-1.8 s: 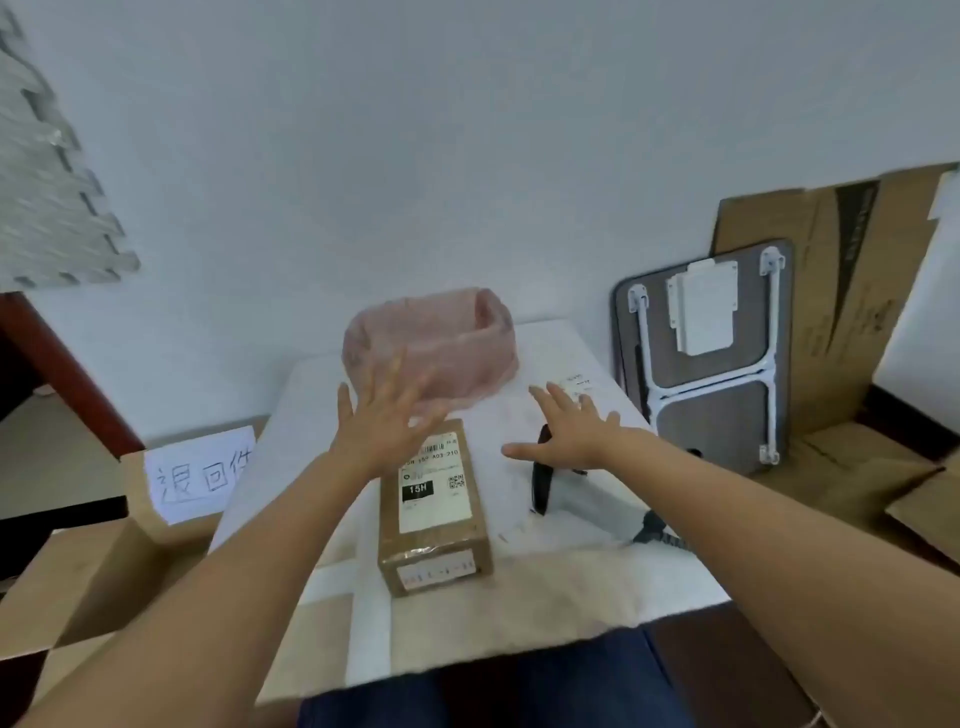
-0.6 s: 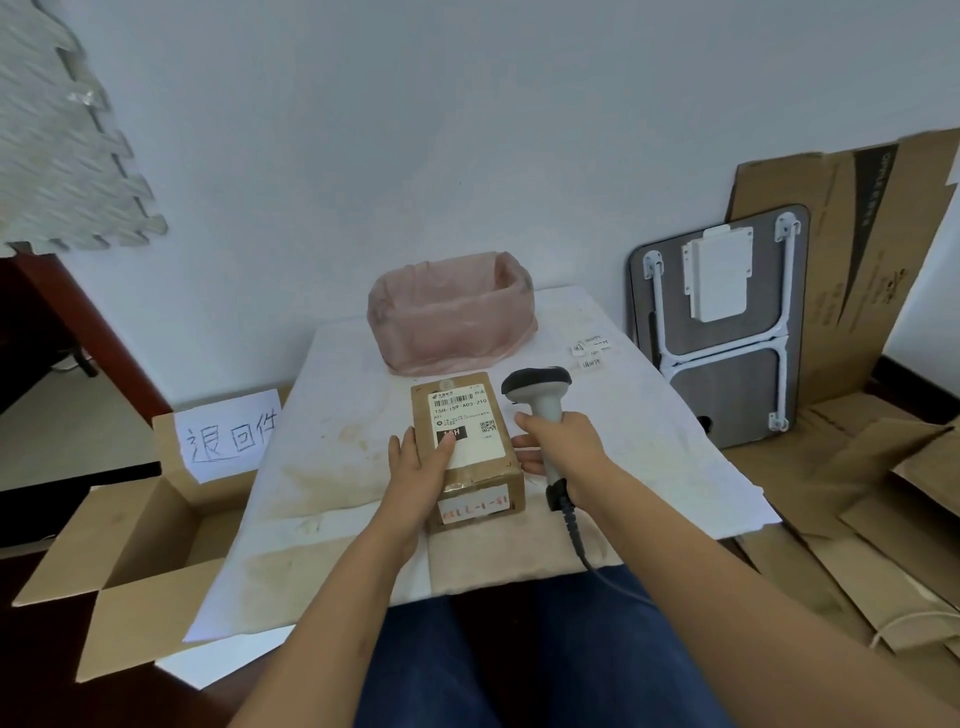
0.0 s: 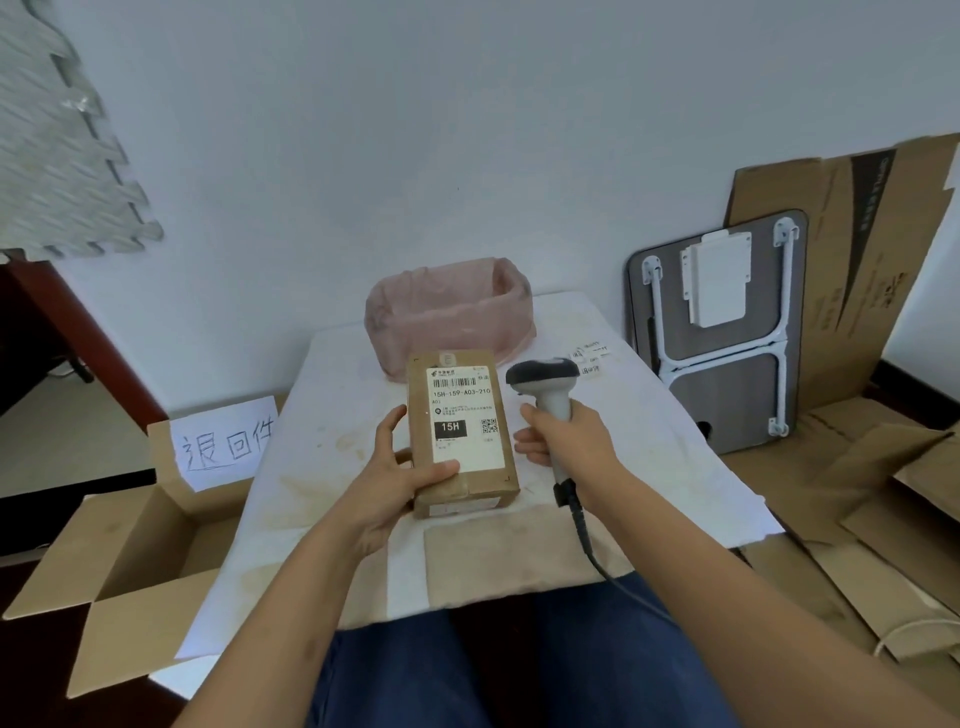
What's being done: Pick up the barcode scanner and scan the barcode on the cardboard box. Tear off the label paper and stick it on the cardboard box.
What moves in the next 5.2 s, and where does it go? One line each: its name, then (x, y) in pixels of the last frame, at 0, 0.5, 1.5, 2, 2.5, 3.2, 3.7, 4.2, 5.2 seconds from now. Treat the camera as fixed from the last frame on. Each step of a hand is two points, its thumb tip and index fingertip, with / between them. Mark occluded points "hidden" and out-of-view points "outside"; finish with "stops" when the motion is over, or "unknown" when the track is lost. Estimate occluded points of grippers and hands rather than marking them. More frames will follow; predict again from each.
small cardboard parcel with shipping label: (461, 431) (468, 396) (464, 389) (464, 388) (464, 389) (464, 389) (468, 389) (469, 391) (487, 446)
grey and black barcode scanner: (552, 411) (557, 361) (523, 447) (522, 443) (519, 445) (523, 443) (566, 382) (586, 427) (586, 431)
left hand: (458, 469)/(412, 405) (477, 450)/(420, 381) (482, 451)/(426, 381) (475, 448)/(422, 381) (477, 447)/(423, 381) (481, 446)/(425, 382) (480, 444)/(425, 379) (477, 443)/(425, 380) (475, 447)/(458, 444)
right hand: (527, 406)/(530, 411) (520, 358)/(523, 367) (490, 451)/(490, 461) (492, 451)/(489, 465) (488, 452)/(497, 458) (486, 442)/(502, 458) (547, 405)/(565, 389) (590, 447)/(593, 422) (585, 386)/(590, 374)

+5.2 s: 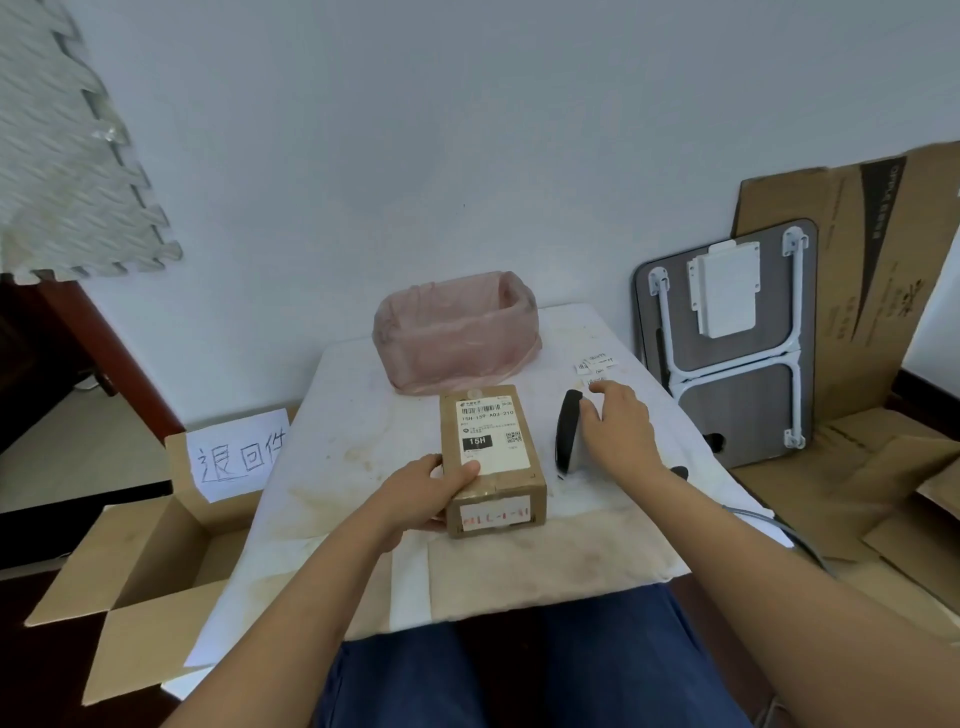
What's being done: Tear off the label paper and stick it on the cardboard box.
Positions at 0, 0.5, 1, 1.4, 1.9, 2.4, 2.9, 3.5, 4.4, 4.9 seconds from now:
small white handwritten sticker label: (597, 378) (597, 378) (597, 378) (602, 372) (607, 375) (619, 372) (539, 354) (443, 401) (472, 429) (475, 428)
left hand: (478, 459)/(462, 456) (469, 393)/(462, 379) (506, 367)/(507, 354) (520, 366)/(523, 354) (522, 369)/(528, 357) (547, 365)/(555, 351) (537, 359)/(532, 338) (442, 406)/(443, 378) (473, 433)/(479, 424) (477, 434)/(489, 429)
right hand: (588, 398)/(593, 386) (632, 390)/(623, 379) (600, 382)/(618, 367) (612, 380)/(612, 376) (617, 387)/(616, 384) (633, 377)/(628, 374) (550, 361)/(547, 355) (465, 406)/(458, 413) (489, 427)/(476, 436) (487, 429)/(478, 439)

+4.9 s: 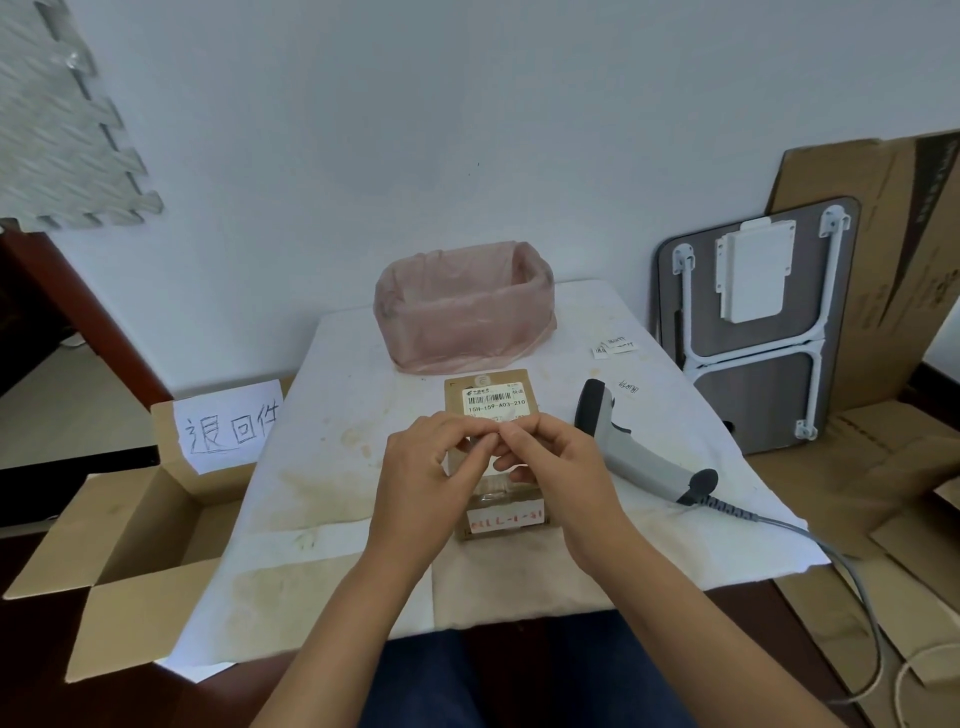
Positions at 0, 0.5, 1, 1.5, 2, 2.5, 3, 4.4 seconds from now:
small white handwritten sticker label: (492, 426) (495, 429) (503, 428) (507, 428) (513, 432) (503, 419) (492, 421) (499, 426)
left hand: (494, 433)/(507, 427) (496, 433)/(502, 427) (501, 432)/(513, 426) (507, 433)/(520, 427) (506, 434)/(522, 417) (491, 422)/(503, 417) (472, 405)/(486, 418) (496, 428)/(505, 415)
right hand: (505, 426)/(493, 436) (507, 427)/(497, 438) (509, 429)/(505, 435) (514, 428)/(507, 436) (520, 433)/(513, 442) (509, 424)/(510, 422) (507, 428)/(501, 430) (511, 425)/(495, 429)

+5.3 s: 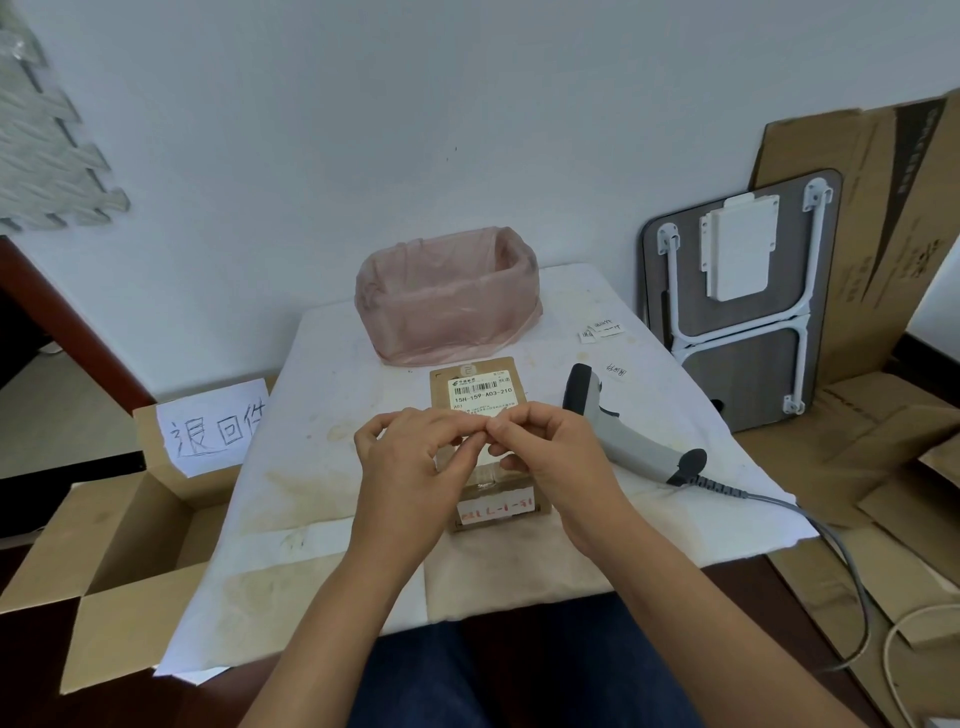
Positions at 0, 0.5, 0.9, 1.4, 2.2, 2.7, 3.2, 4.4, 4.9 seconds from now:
small white handwritten sticker label: (486, 423) (492, 423) (501, 418) (501, 417) (493, 422) (490, 433) (482, 414) (481, 377) (507, 294)
white sticker backing paper: hidden hidden hidden hidden hidden hidden hidden (445, 365) (424, 289)
left hand: (489, 427)/(500, 420) (498, 421)/(511, 417) (498, 420)/(510, 418) (498, 423)/(507, 414) (489, 415)/(497, 413) (487, 426)/(488, 437) (476, 409)/(477, 428) (423, 372)/(427, 380) (405, 287)/(401, 294)
right hand: (490, 422)/(482, 431) (498, 423)/(493, 431) (506, 420)/(497, 423) (504, 423)/(496, 428) (495, 428)/(492, 434) (492, 433)/(491, 440) (492, 406)/(483, 418) (492, 385)/(493, 392) (512, 295)/(511, 300)

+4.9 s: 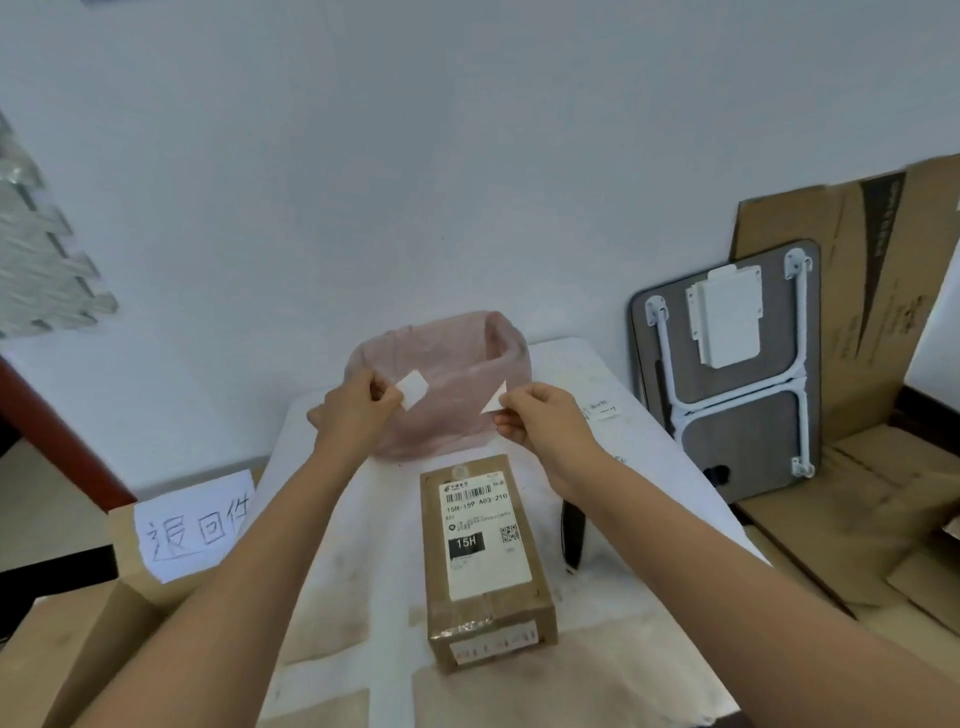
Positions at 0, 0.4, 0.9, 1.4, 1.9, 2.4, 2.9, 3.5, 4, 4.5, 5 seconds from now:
small white handwritten sticker label: (497, 398) (487, 382) (482, 386) (477, 451) (469, 519) (462, 516) (470, 512) (478, 516) stops
white sticker backing paper: (411, 389) (428, 367) hidden hidden hidden hidden hidden hidden hidden hidden hidden
left hand: (391, 389)/(388, 395) (403, 361)/(409, 373) (400, 358)/(420, 358) (443, 456)/(445, 445) (441, 526)/(439, 526) (444, 524)/(448, 531) (460, 511)/(461, 521) (469, 505)/(464, 515) (453, 507)/(458, 516) stops
right hand: (502, 398)/(500, 404) (495, 380)/(489, 387) (488, 384)/(485, 390) (480, 452)/(478, 460) (473, 521)/(473, 516) (479, 498)/(495, 485) (493, 505)/(491, 503) (496, 506)/(482, 507) (492, 498)/(479, 498) (491, 508)/(480, 491) (498, 514)/(485, 503)

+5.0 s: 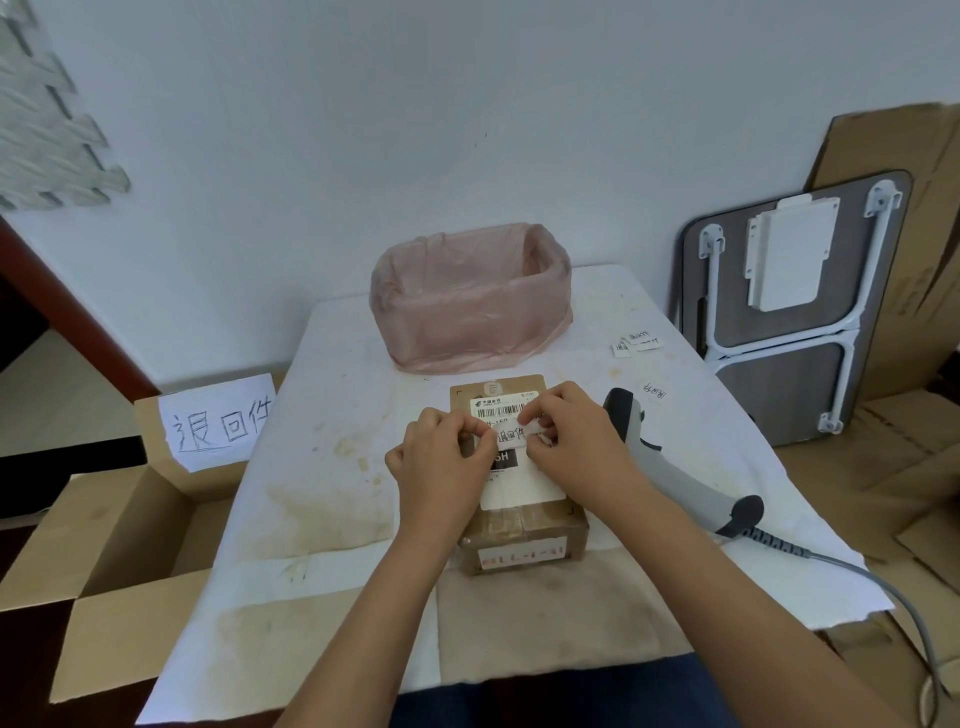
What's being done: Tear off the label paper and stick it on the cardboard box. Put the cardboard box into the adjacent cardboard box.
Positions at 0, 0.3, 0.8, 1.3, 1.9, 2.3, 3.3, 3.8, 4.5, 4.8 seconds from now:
small cardboard parcel with shipping label: (514, 474) (514, 474) (514, 474) (514, 474) (514, 474) (514, 474) (514, 474) (500, 436) (88, 476) (120, 508)
small white handwritten sticker label: (510, 434) (510, 435) (500, 442) (499, 440) (509, 440) (510, 438) (510, 436) (497, 416) (112, 458) (109, 483)
left hand: (487, 421)/(487, 432) (486, 424)/(487, 428) (481, 435)/(486, 432) (480, 438)/(484, 431) (471, 447)/(496, 441) (471, 459)/(503, 439) (471, 454)/(499, 446) (491, 476)/(433, 393) (111, 525)/outside (83, 519)/(73, 513)
right hand: (532, 432)/(518, 420) (534, 432)/(519, 418) (533, 442)/(498, 411) (527, 446)/(490, 413) (547, 446)/(511, 444) (562, 445)/(538, 449) (565, 428)/(548, 406) (570, 391)/(544, 385) (305, 422)/(288, 416) (233, 441)/(219, 440)

